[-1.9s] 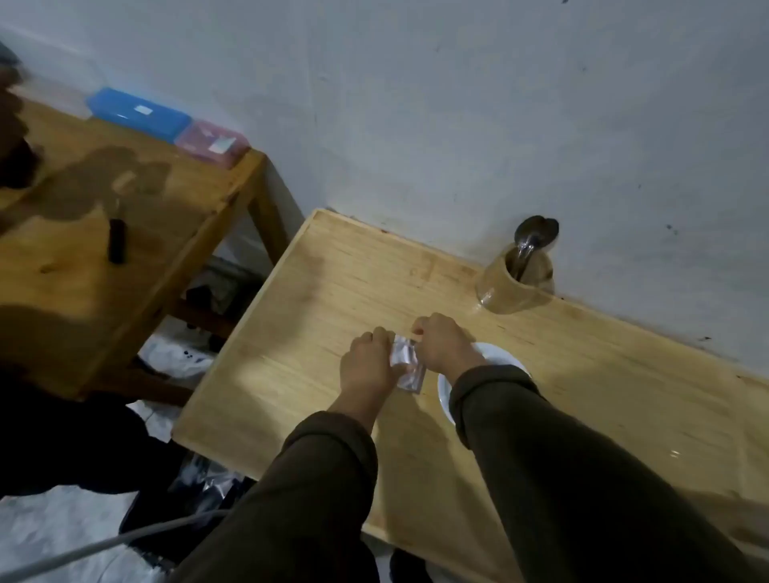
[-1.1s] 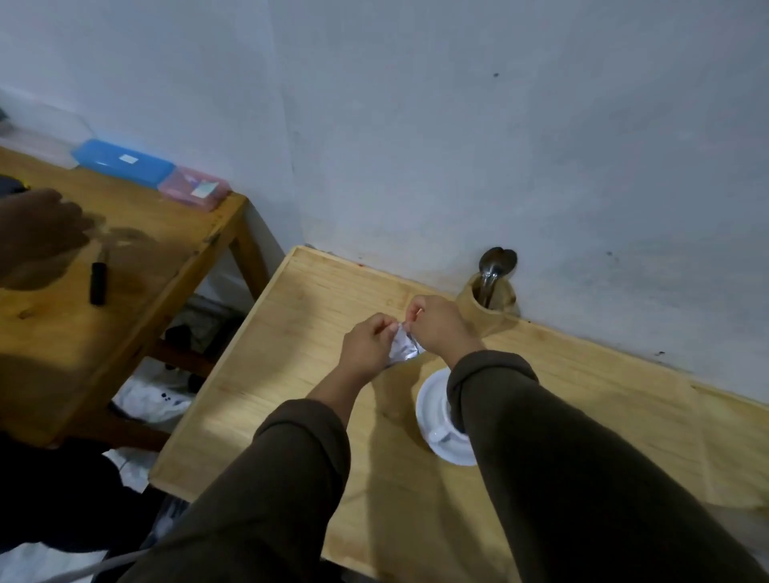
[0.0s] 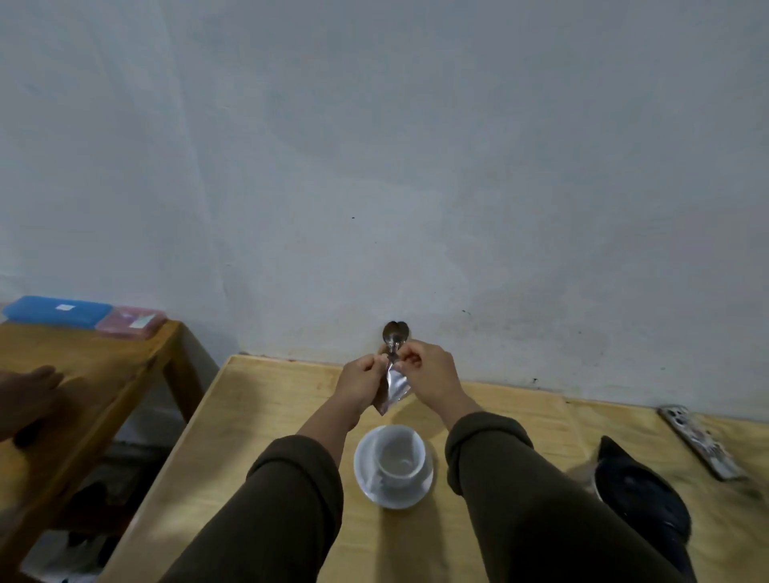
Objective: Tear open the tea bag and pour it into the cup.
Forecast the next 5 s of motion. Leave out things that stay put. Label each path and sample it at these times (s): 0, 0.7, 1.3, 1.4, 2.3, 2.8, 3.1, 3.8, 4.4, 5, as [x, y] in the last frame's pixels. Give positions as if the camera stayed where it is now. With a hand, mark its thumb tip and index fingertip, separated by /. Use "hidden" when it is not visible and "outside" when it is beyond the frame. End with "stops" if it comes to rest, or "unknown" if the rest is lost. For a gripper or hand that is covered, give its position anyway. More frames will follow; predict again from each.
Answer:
small silver tea sachet: [392, 385] [395, 430] [395, 440] [399, 438] [399, 435] [400, 437] [398, 437] [399, 423] [330, 444] [326, 458]
left hand: [383, 361]/[392, 376] [396, 402]/[399, 414] [389, 432]/[396, 434] [391, 421]/[395, 434] [388, 406]/[394, 431] [387, 414]/[391, 430] [390, 411]/[394, 428] [384, 423]/[388, 425] [312, 452]/[321, 449] [305, 463]/[311, 466]
right hand: [396, 365]/[395, 363] [403, 414]/[406, 414] [410, 447]/[402, 441] [411, 442]/[408, 441] [414, 435]/[409, 445] [421, 439]/[418, 449] [412, 438]/[417, 439] [410, 426]/[409, 402] [346, 448]/[336, 447] [339, 465]/[336, 465]

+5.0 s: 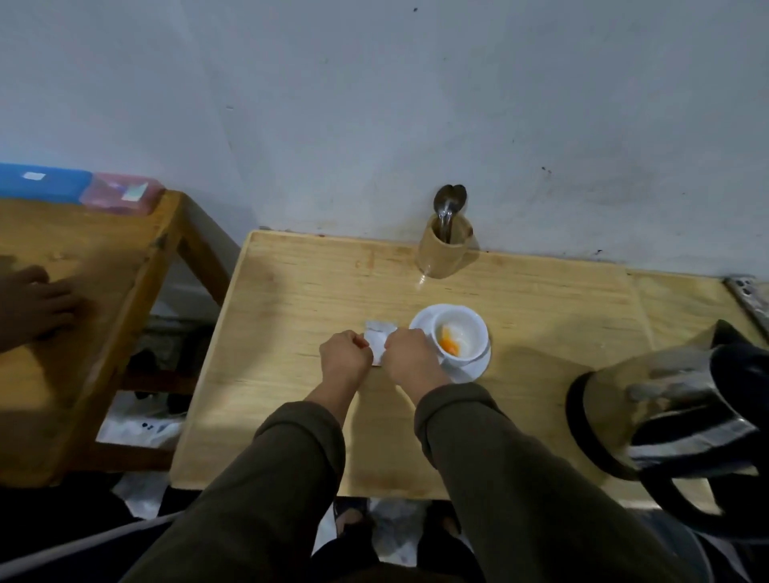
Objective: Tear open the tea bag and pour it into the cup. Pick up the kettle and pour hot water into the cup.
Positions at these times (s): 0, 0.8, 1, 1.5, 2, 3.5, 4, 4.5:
steel and black electric kettle: [679, 421] [679, 421] [679, 421] [675, 407] [678, 406] [589, 378] [592, 377] [603, 384]
left hand: [358, 346]/[363, 347] [453, 365]/[422, 347] [474, 369]/[435, 348] [479, 368]/[425, 343] [479, 368]/[430, 341] [468, 372]/[426, 346] stops
right hand: [396, 349]/[391, 348] [593, 340]/[580, 319] [679, 377]/[666, 352] [760, 473]/outside outside [599, 354]/[616, 338] [599, 354]/[616, 339] [608, 357]/[637, 347]

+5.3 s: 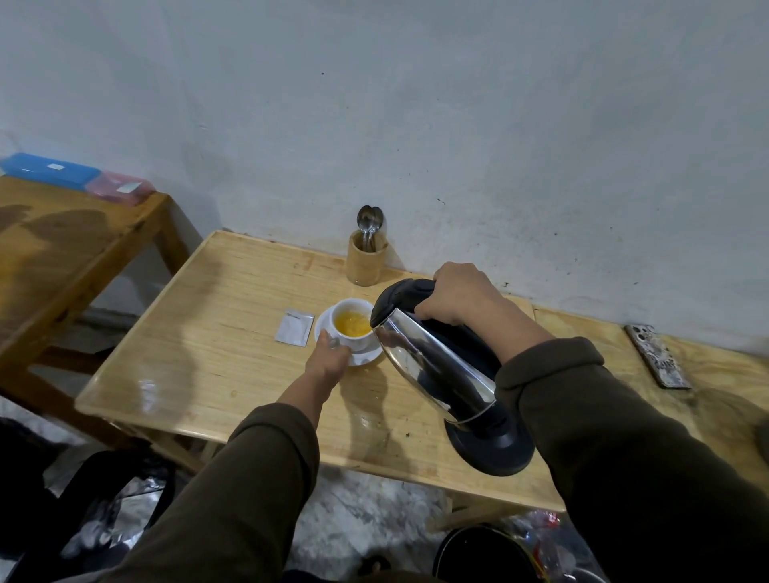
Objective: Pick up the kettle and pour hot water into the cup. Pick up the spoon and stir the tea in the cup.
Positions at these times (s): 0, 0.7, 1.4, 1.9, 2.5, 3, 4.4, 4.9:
steel and black electric kettle: [436, 352] [471, 351] [526, 391] [523, 398] [538, 383] stops
metal spoon: [367, 233] [367, 233] [367, 233] [367, 233] [367, 233] [367, 233] [376, 201] [352, 308]
left hand: [350, 346]/[334, 329] [353, 346]/[321, 331] [360, 344]/[325, 331] [358, 349]/[322, 329] [332, 338]/[332, 342] [328, 327]/[324, 340] [336, 323]/[326, 336] [330, 333]/[322, 343]
right hand: [421, 313]/[436, 301] [500, 339]/[506, 347] [548, 407]/[552, 419] [535, 417]/[572, 423] [418, 345]/[436, 326] [379, 256]/[376, 260] [372, 199]/[375, 201] [360, 302]/[353, 291]

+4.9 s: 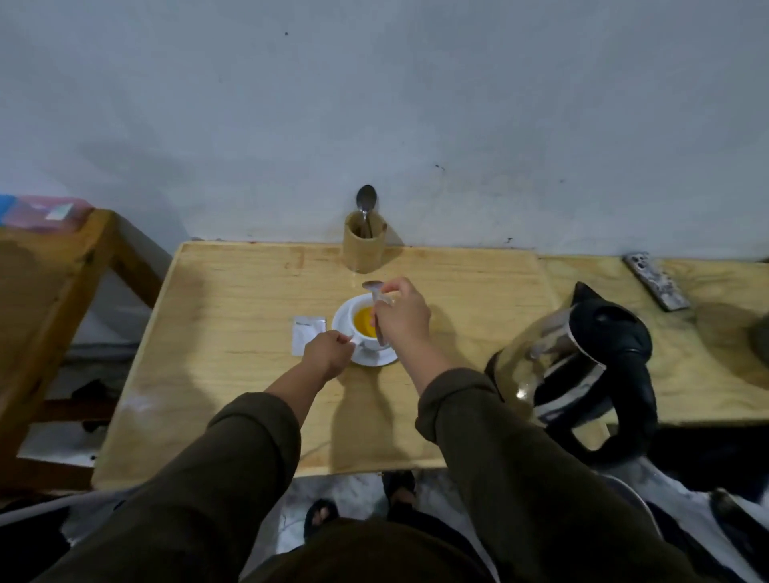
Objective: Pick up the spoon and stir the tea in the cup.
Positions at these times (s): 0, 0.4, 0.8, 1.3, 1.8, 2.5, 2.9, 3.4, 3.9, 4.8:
right hand: [386, 303]/[375, 293] [376, 319]/[374, 321] [390, 297]/[391, 317] [393, 296]/[390, 308] [387, 304]/[382, 320] [386, 298]/[388, 309] [381, 299]/[382, 314] [380, 298]/[381, 309] [382, 296]/[378, 300] [381, 292]/[385, 301]

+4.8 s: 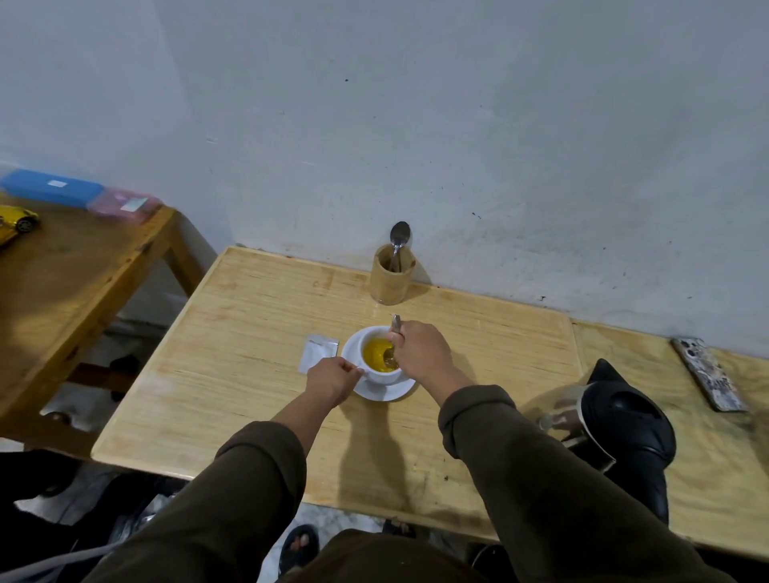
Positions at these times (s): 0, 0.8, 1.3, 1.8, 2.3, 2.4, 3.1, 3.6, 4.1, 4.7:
metal spoon: [393, 339] [391, 339] [394, 335] [398, 336] [394, 355] [395, 359] [390, 406] [431, 403] [438, 399] [438, 399]
right hand: [392, 328]/[396, 336] [390, 333]/[383, 338] [395, 329]/[387, 335] [398, 330]/[393, 333] [392, 349]/[388, 351] [389, 358]/[388, 358] [389, 415]/[386, 413] [422, 420]/[425, 414] [438, 410]/[438, 410] [432, 407]/[434, 414]

